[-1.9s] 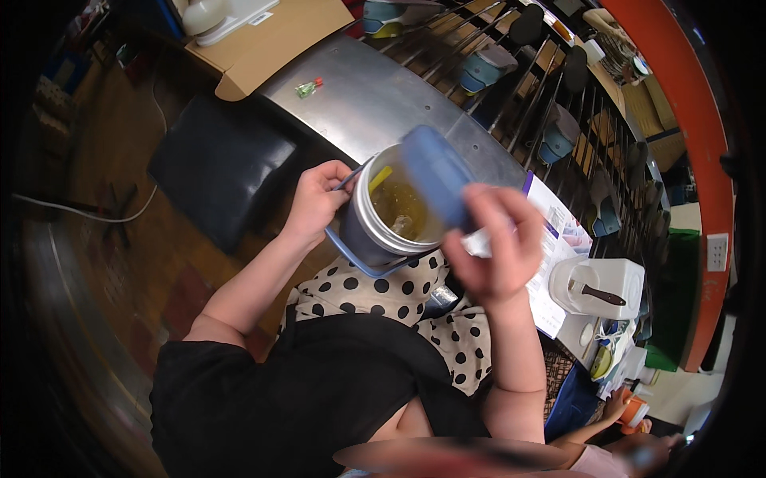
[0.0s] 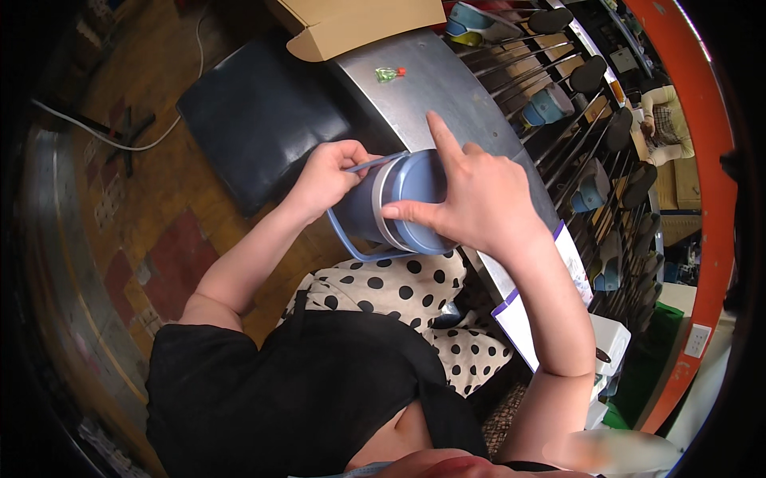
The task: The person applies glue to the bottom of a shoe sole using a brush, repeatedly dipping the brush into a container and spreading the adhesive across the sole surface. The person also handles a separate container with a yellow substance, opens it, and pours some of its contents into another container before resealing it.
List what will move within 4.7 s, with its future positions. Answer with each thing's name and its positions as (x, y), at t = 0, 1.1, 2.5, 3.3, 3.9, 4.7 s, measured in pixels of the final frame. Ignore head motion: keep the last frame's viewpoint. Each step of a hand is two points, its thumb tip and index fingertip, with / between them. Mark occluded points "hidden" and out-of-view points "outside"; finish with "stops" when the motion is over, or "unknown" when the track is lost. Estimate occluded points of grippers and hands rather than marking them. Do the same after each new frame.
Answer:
blue insulated jug with handle: (383, 208) (365, 244) (380, 216) (381, 218) (382, 216) (391, 217)
round blue jug lid: (429, 201) (412, 251) (434, 205) (432, 205) (429, 207) (436, 207)
left hand: (359, 175)/(367, 170) (381, 196)/(388, 191) (367, 175)/(375, 172) (370, 178)/(377, 175) (370, 181)/(375, 179) (377, 182)/(382, 182)
right hand: (404, 234)/(446, 124) (453, 298)/(352, 241) (448, 252)/(450, 139) (438, 270)/(431, 160) (421, 266)/(418, 163) (432, 234)/(445, 152)

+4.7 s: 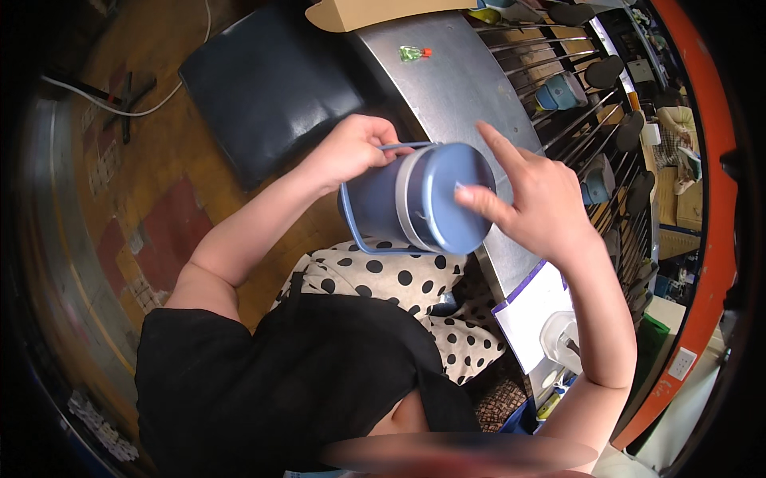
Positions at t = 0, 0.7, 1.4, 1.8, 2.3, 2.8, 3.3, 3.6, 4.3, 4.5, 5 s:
blue insulated jug with handle: (401, 200) (398, 172) (337, 120) (304, 77) (349, 94) (484, 315) (495, 339) (481, 341) (436, 310) (431, 301) (429, 294)
round blue jug lid: (456, 197) (462, 147) (306, 53) outside (286, 0) (478, 323) (501, 371) (493, 358) (450, 317) (439, 305) (435, 291)
left hand: (389, 160)/(394, 160) (373, 133)/(370, 129) (263, 88)/(278, 79) (229, 53)/(262, 47) (248, 57)/(276, 41) (410, 216)/(408, 215) (458, 331)/(468, 335) (466, 331)/(473, 328) (389, 272)/(394, 259) (397, 272)/(397, 260) (441, 269)/(403, 275)
right hand: (452, 228)/(471, 137) (432, 191)/(451, 158) (415, 233)/(428, 225) (385, 345)/(382, 322) (396, 255)/(398, 230) (424, 346)/(469, 309) (439, 385)/(520, 367) (456, 358)/(506, 357) (452, 328)/(457, 313) (421, 320)/(436, 296) (412, 302)/(421, 279)

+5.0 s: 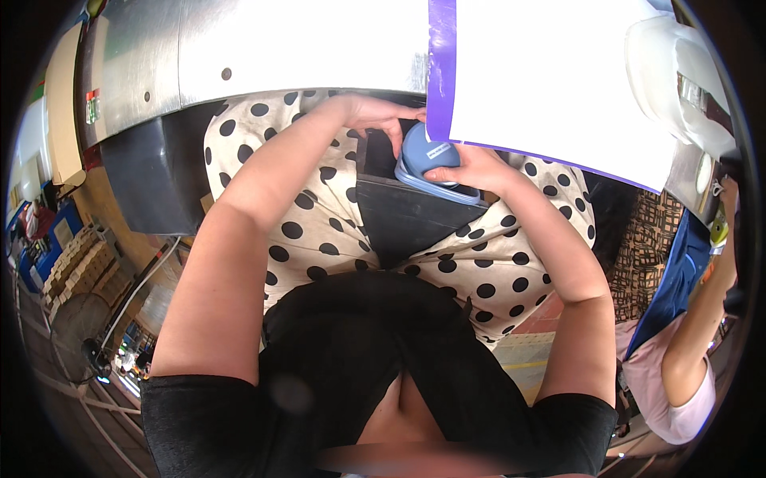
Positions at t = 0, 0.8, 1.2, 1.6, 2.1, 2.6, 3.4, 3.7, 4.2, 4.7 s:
blue insulated jug with handle: (425, 161) (423, 161) (435, 164) (431, 164) (455, 156) hidden hidden hidden hidden hidden
round blue jug lid: (431, 151) (425, 150) (436, 160) (432, 150) (457, 148) hidden hidden hidden hidden hidden
left hand: (430, 107)/(413, 144) (400, 161)/(391, 160) (407, 174)/(397, 147) (411, 171)/(407, 150) (379, 131)/(379, 121) (376, 210)/(390, 199) outside outside (554, 476)/(569, 471) outside
right hand: (428, 178)/(430, 135) (427, 177)/(429, 141) (433, 173)/(437, 142) (442, 182)/(443, 140) (490, 193)/(461, 177) (584, 334)/(530, 328) (581, 129)/(592, 132) (584, 131)/(593, 127) (591, 147)/(595, 137) (596, 168)/(603, 154)

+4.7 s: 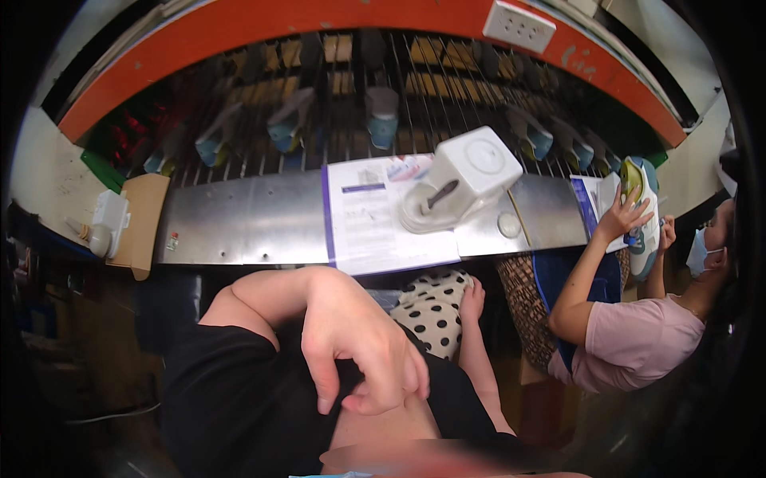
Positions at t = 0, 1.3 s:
left hand: (331, 414)/(359, 401) (146, 399)/(155, 368)
right hand: (467, 286)/(472, 276) (415, 269)/(427, 253)

